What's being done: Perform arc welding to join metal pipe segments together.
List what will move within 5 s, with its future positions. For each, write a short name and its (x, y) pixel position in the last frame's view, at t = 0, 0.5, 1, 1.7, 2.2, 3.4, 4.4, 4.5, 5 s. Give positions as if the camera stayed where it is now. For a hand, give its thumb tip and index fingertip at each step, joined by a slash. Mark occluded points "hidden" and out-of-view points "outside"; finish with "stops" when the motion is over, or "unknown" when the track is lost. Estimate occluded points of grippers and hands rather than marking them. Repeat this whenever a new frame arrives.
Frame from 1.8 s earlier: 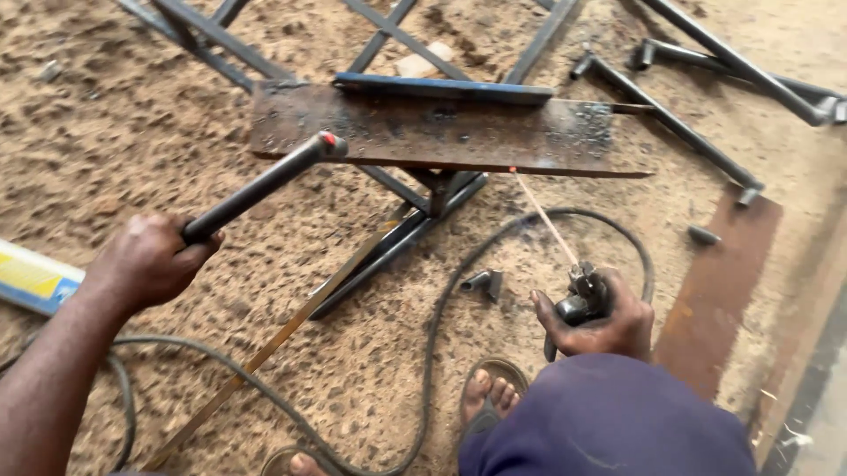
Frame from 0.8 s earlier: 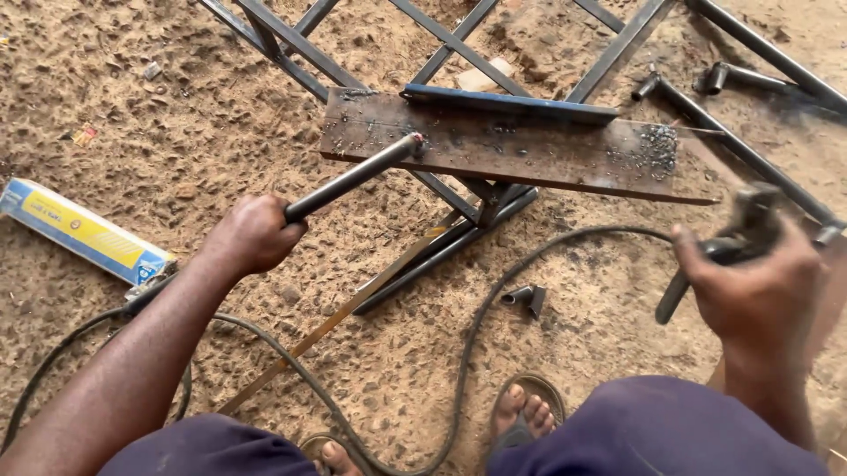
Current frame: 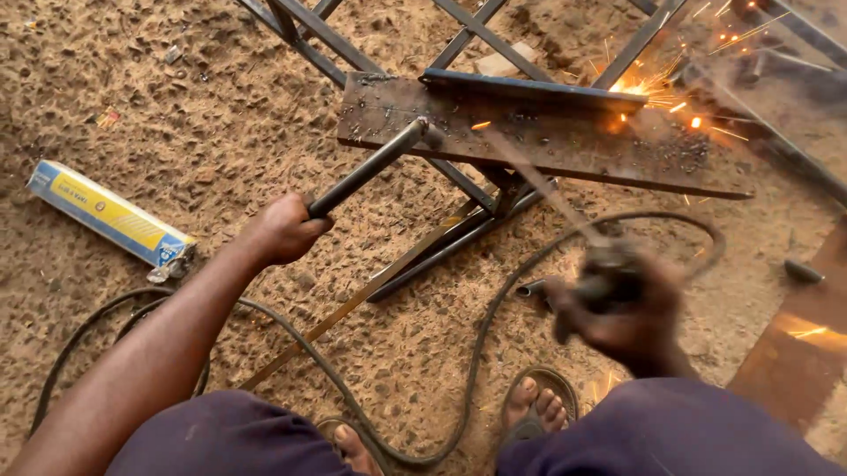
electrode holder with welding rod: (598, 280) (526, 245) (531, 251) (549, 260) (571, 268) (492, 237) stops
left hand: (330, 223)/(314, 228) (337, 225)/(324, 234) (336, 224)/(322, 236) (332, 224)/(320, 236) (313, 200)/(307, 234) (318, 208)/(306, 220) stops
right hand: (553, 293)/(587, 261) (490, 251)/(519, 236) (494, 255)/(520, 247) (504, 256)/(533, 241) (531, 266)/(560, 257) (461, 242)/(486, 235) (458, 246)/(479, 237) stops

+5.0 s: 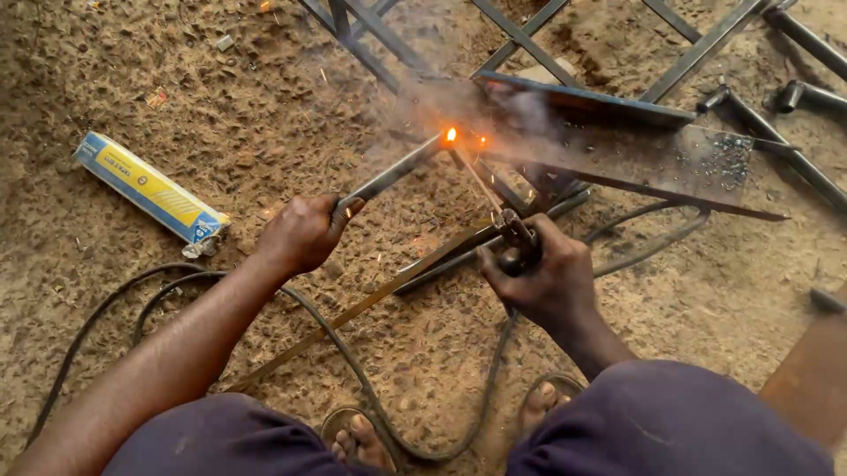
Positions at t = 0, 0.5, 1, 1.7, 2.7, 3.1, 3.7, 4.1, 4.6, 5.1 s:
electrode holder with welding rod: (516, 247) (516, 250) (514, 252) (526, 258) (681, 276) (778, 376) outside outside outside (780, 443)
steel pipe handle with welded elbows: (344, 209) (344, 210) (352, 206) (344, 199) (268, 162) (264, 122) outside outside outside outside
long mitered steel pipe: (474, 255) (474, 255) (474, 255) (474, 255) (474, 255) (474, 255) (474, 255) (474, 255) (474, 255) (507, 257)
left hand: (356, 205)/(337, 213) (361, 203)/(341, 212) (366, 202)/(345, 223) (355, 199)/(336, 213) (221, 134)/(243, 146) (248, 56)/(264, 68) outside outside (458, 306)/(448, 305) (487, 278)/(487, 257)
right hand: (484, 254)/(509, 243) (488, 252)/(511, 227) (484, 254)/(506, 246) (509, 251)/(518, 257) (659, 257)/(681, 258) (744, 355)/(798, 345) outside outside (775, 462)/outside (725, 417)/(758, 426)

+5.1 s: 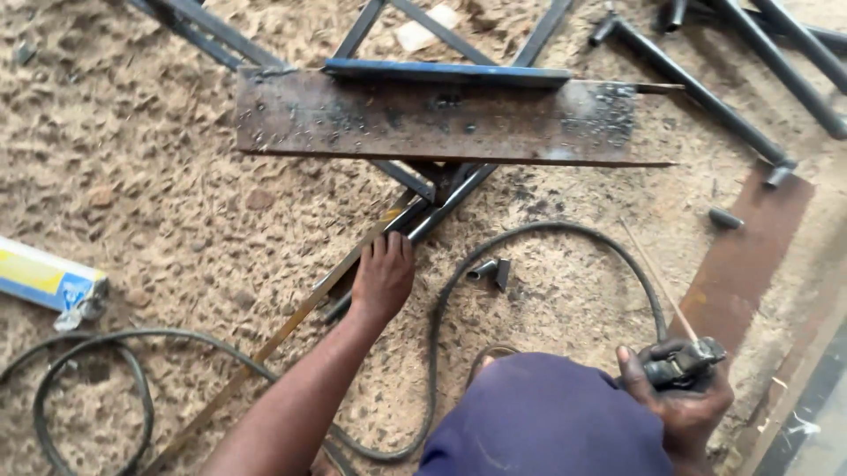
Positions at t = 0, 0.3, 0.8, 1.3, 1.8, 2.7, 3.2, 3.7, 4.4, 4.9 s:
electrode holder with welding rod: (675, 365) (668, 365) (670, 373) (674, 375) (670, 380) (687, 385) (690, 391) (693, 390) (686, 391) (695, 377)
long mitered steel pipe: (410, 239) (417, 256) (376, 158) (404, 98) (414, 91) (470, 87) stops
short mitered steel pipe piece: (483, 270) (483, 270) (483, 270) (483, 270) (483, 270) (483, 267) (519, 240) (538, 126) (532, 132) (363, 71)
left hand: (400, 261)/(394, 239) (399, 275)/(393, 253) (380, 170)/(382, 155) (402, 109)/(417, 91) (404, 109)/(416, 90) (483, 265)/(486, 254) (523, 272)/(520, 242) (519, 141)/(508, 120) (515, 147)/(497, 123) (349, 75)/(392, 77)
right hand: (629, 352)/(657, 353) (626, 350)/(650, 353) (635, 358)/(661, 358) (638, 358)/(664, 360) (632, 364)/(660, 369) (655, 364)/(680, 366) (654, 373)/(682, 377) (655, 373)/(681, 374) (653, 375)/(680, 377) (634, 381)/(676, 386)

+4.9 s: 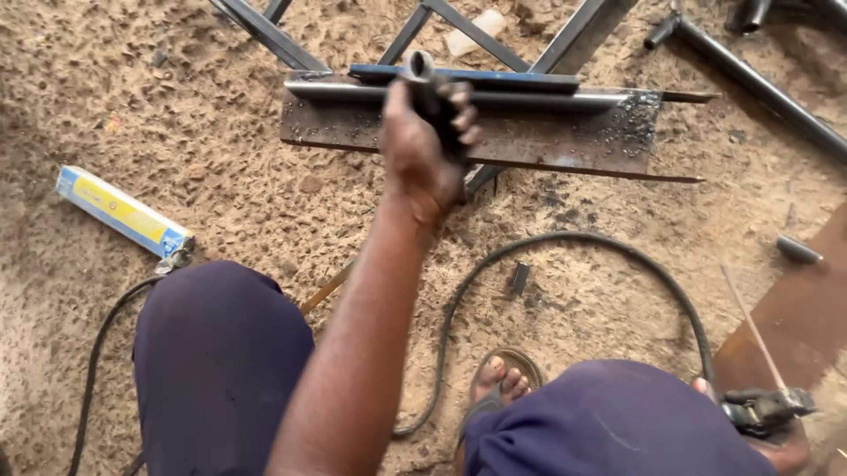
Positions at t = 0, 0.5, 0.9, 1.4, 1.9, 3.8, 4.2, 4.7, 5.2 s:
electrode holder with welding rod: (760, 410) (743, 437) (748, 442) (771, 452) (804, 469) outside outside (793, 271) (732, 227)
long mitered steel pipe: (457, 97) (441, 121) (437, 117) (434, 118) (407, 130) stops
short mitered steel pipe piece: (421, 73) (460, 150) (468, 163) (465, 150) (501, 154) (578, 140) (578, 135) (576, 137) (571, 136)
left hand: (412, 77)/(450, 78) (440, 131)/(441, 128) (450, 134)/(447, 133) (443, 127)/(447, 126) (497, 176)/(488, 170) (579, 170)/(555, 160) (581, 162)/(557, 159) (579, 161)/(558, 171) (578, 161)/(557, 174)
right hand: (685, 402)/(736, 417) (702, 415)/(729, 429) (710, 418)/(739, 433) (725, 426)/(751, 436) (741, 434)/(779, 450) outside outside (728, 274)/(779, 251) (691, 239)/(738, 232)

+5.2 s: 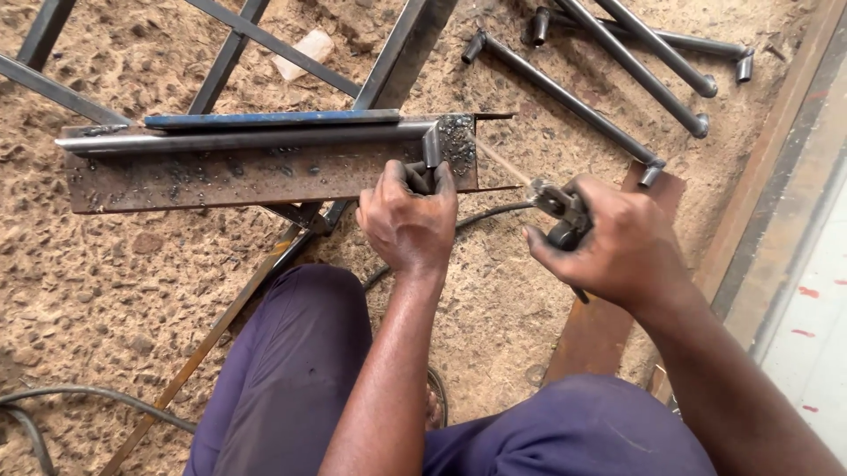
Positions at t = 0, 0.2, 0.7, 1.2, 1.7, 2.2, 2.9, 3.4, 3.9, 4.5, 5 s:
electrode holder with welding rod: (566, 222) (563, 219) (557, 215) (553, 212) (543, 211) (532, 221) (539, 221) (685, 286) (656, 330) (643, 333) (643, 343)
long mitered steel pipe: (247, 138) (247, 138) (247, 138) (247, 138) (247, 138) (247, 138) (247, 138) (247, 138) (275, 135) (302, 132) (313, 137)
short mitered steel pipe piece: (431, 147) (434, 147) (436, 149) (433, 148) (431, 149) hidden hidden (438, 157) (442, 142) (471, 143) (485, 155)
left hand: (439, 167)/(422, 181) (441, 168)/(423, 182) (442, 171)/(423, 184) (438, 168)/(422, 190) (438, 166)/(399, 166) (455, 177)/(422, 178) (458, 185)/(402, 158) (453, 173)/(431, 192) (236, 160)/(225, 150) (237, 144)/(249, 119) (257, 144)/(266, 127)
right hand: (539, 235)/(571, 225) (531, 233)/(561, 216) (529, 230)/(561, 217) (526, 226)/(561, 216) (512, 224)/(540, 206) (503, 231)/(522, 187) (508, 234)/(531, 203) (648, 262)/(680, 271) (641, 351)/(630, 332) (605, 329)/(642, 348) (601, 335)/(639, 346)

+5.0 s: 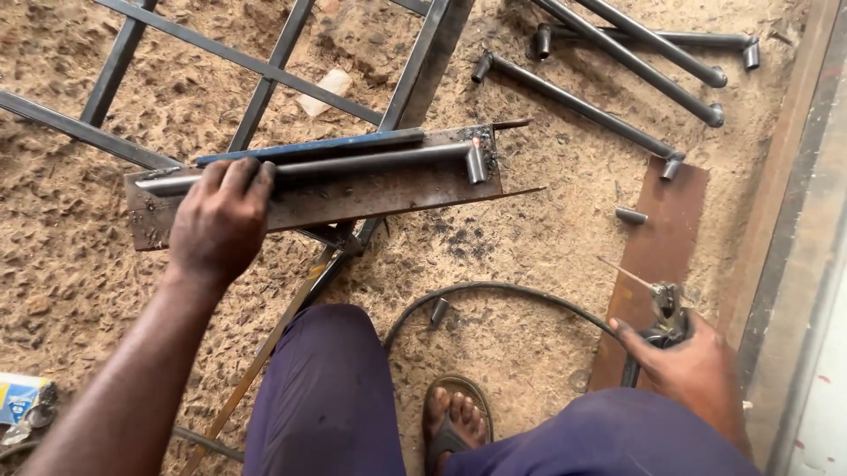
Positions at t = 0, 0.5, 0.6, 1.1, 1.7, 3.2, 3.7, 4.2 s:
electrode holder with welding rod: (659, 331) (654, 334) (657, 332) (663, 334) (664, 332) hidden (479, 236) (279, 291)
long mitered steel pipe: (308, 168) (308, 163) (307, 163) (314, 152) (310, 163) stops
short mitered steel pipe piece: (439, 312) (439, 312) (439, 312) (439, 312) hidden (105, 245) (112, 240) (124, 234)
left hand: (256, 182)/(263, 165) (266, 172)/(260, 163) (267, 173)/(260, 166) (256, 172)/(261, 166) (452, 290)/(451, 289) (111, 258)/(91, 265) (134, 263)/(107, 266) (142, 263)/(120, 265)
right hand: (615, 328)/(656, 335) (610, 331)/(646, 336) (612, 331)/(649, 334) (616, 336)/(656, 327) (625, 343)/(660, 327) unknown

